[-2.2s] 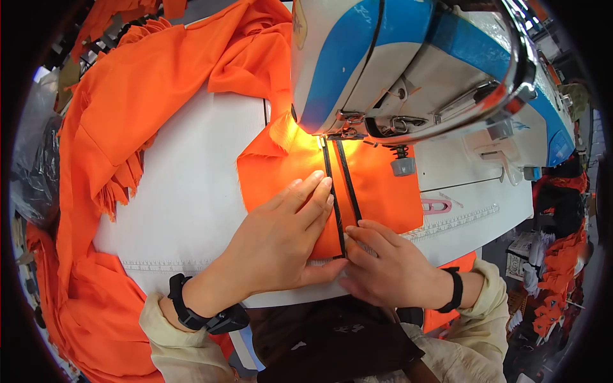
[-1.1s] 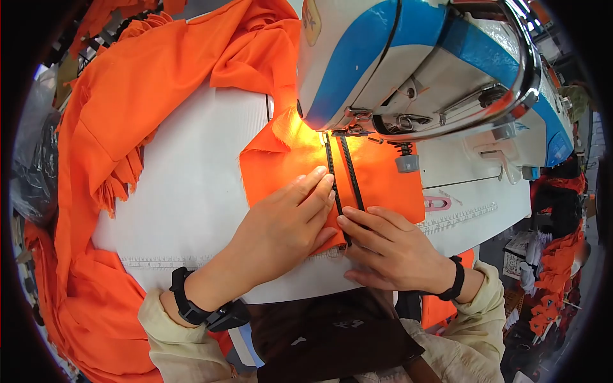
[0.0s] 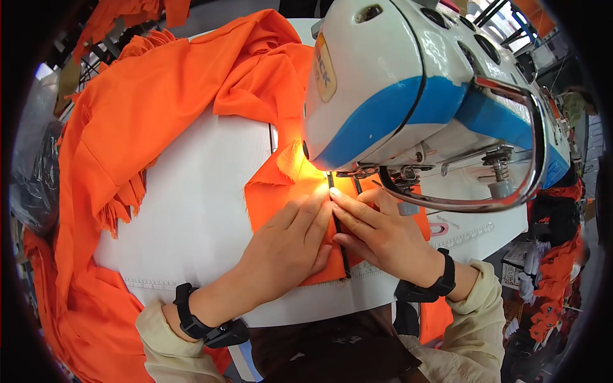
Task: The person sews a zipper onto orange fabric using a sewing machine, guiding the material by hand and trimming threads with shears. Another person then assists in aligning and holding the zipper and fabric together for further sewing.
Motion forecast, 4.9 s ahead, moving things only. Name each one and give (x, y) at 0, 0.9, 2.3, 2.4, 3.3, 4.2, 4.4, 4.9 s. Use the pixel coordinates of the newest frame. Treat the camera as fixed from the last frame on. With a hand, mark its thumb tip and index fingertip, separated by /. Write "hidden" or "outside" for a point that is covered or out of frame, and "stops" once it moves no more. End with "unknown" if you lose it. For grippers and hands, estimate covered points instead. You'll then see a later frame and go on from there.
orange fabric piece with black zipper: (335, 210) (338, 216) (334, 207) (333, 205) (338, 202) (336, 200) (336, 199) (336, 183)
left hand: (325, 245)/(321, 210) (323, 245)/(325, 208) (327, 241)/(325, 204) (326, 239)/(324, 202) (314, 243)/(329, 219) (306, 245)/(324, 218) (308, 245)/(325, 218) (310, 224)/(320, 199)
right hand: (346, 239)/(337, 208) (356, 260)/(354, 238) (353, 248)/(346, 219) (349, 243)/(343, 212) (348, 257)/(343, 228) (348, 263)/(343, 230) (349, 261)/(342, 229) (347, 241)/(338, 210)

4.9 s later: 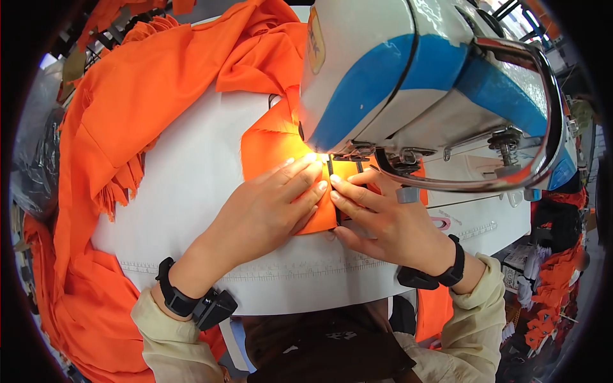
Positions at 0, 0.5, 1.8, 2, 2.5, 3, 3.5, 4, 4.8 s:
left hand: (306, 211)/(318, 185) (314, 222)/(334, 200) (316, 203)/(327, 188) (314, 203)/(325, 190) (314, 216)/(329, 204) (312, 222)/(333, 209) (320, 226)/(330, 210) (323, 225)/(333, 211) (320, 218)/(328, 206)
right hand: (344, 230)/(336, 197) (340, 238)/(337, 196) (345, 218)/(343, 209) (348, 221)/(343, 209) (350, 228)/(339, 210) (340, 258)/(340, 225) (328, 300)/(333, 276) (331, 299)/(335, 279) (357, 306)/(354, 290)

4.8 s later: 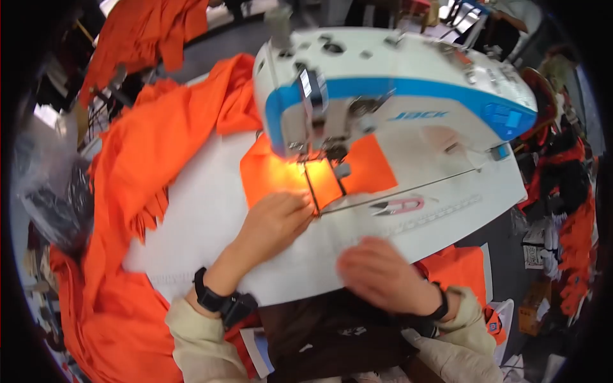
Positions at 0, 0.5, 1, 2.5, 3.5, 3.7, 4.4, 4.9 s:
left hand: (307, 217)/(310, 205) (311, 225)/(307, 215) (304, 220)/(309, 210) (307, 203)/(305, 194) (306, 210)/(304, 201) (303, 215)/(308, 207) (302, 201)/(303, 193) (299, 200)/(304, 185)
right hand: (349, 284)/(339, 267) (328, 209)/(319, 203) (331, 210)/(324, 203) (314, 190)/(314, 186) (319, 212)/(312, 197) (331, 206)/(324, 188) (327, 232)/(316, 208) (328, 232)/(318, 212)

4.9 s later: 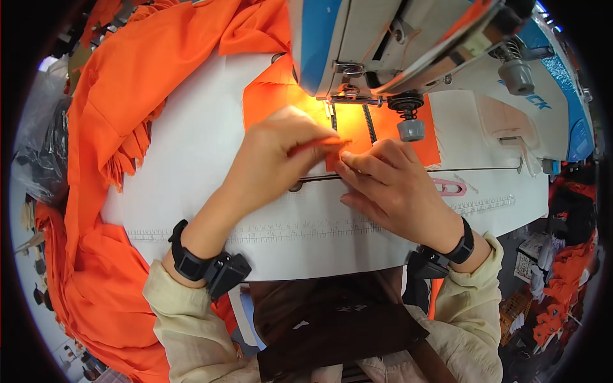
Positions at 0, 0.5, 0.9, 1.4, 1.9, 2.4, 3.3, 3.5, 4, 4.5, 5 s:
left hand: (319, 153)/(331, 134) (320, 149)/(324, 138) (320, 179)/(333, 161) (321, 183)/(335, 166) (326, 187)/(335, 167) (322, 183)/(335, 166) (324, 183)/(330, 168) (324, 179)/(332, 162) (324, 171)/(332, 156) (304, 178)/(322, 165) (317, 151)/(324, 140)
right hand: (350, 200)/(343, 173) (350, 197)/(343, 172) (352, 194)/(355, 180) (391, 154)/(396, 146) (404, 134)/(405, 121) (372, 156)/(372, 137) (369, 173)/(359, 163) (361, 173)/(352, 160) (344, 169)/(349, 160) (347, 166)/(340, 150) (350, 158)/(343, 149)

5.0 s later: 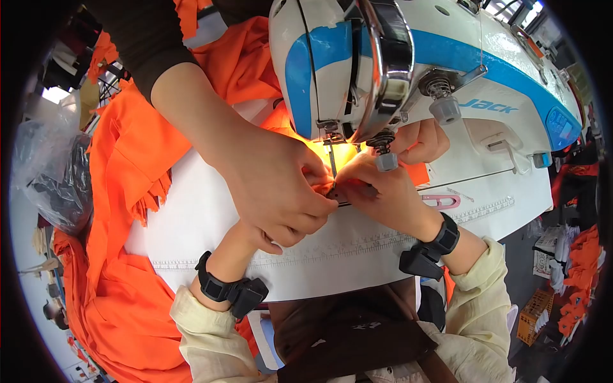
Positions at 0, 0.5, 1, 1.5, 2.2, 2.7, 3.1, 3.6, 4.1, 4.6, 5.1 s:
left hand: (319, 184)/(326, 173) (319, 163)/(319, 185) (255, 218)/(267, 197) (300, 278)/(293, 255) (315, 257)/(314, 241) (318, 259)/(321, 245) (305, 263)/(307, 252) (282, 250)/(281, 239) (284, 241)/(285, 229) (302, 259)/(305, 250) (313, 265)/(317, 257)
right hand: (349, 187)/(341, 180) (361, 201)/(351, 182) (371, 226)/(359, 204) (372, 281)/(365, 265) (371, 249)/(370, 239) (368, 252)/(364, 241) (370, 252)/(367, 239) (377, 245)/(368, 231) (383, 237)/(376, 226) (373, 247)/(370, 235) (370, 249)/(370, 238)

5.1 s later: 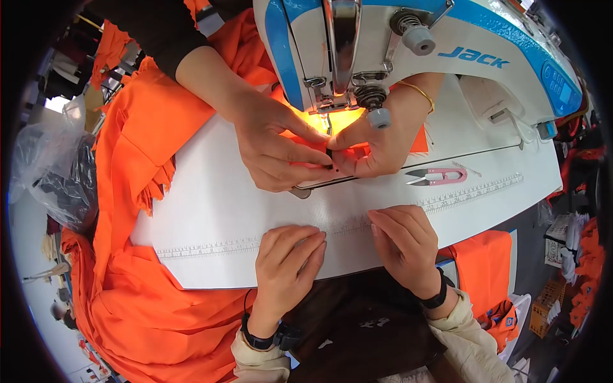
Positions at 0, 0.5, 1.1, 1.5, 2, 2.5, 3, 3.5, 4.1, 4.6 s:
left hand: (317, 245)/(320, 235) (317, 246)/(321, 236) (309, 238)/(311, 224) (289, 209)/(292, 196) (290, 203)/(293, 191) (287, 203)/(292, 192) (271, 216)/(276, 206) (268, 215)/(271, 207) (277, 217)/(280, 209) (306, 245)/(303, 224)
right hand: (375, 226)/(374, 212) (374, 225)/(372, 211) (375, 226)/(371, 211) (380, 227)/(377, 212) (384, 225)/(380, 210) (404, 205)/(402, 190) (409, 200)/(404, 188) (417, 193)/(414, 179) (412, 199)/(410, 186) (384, 223)/(380, 212)

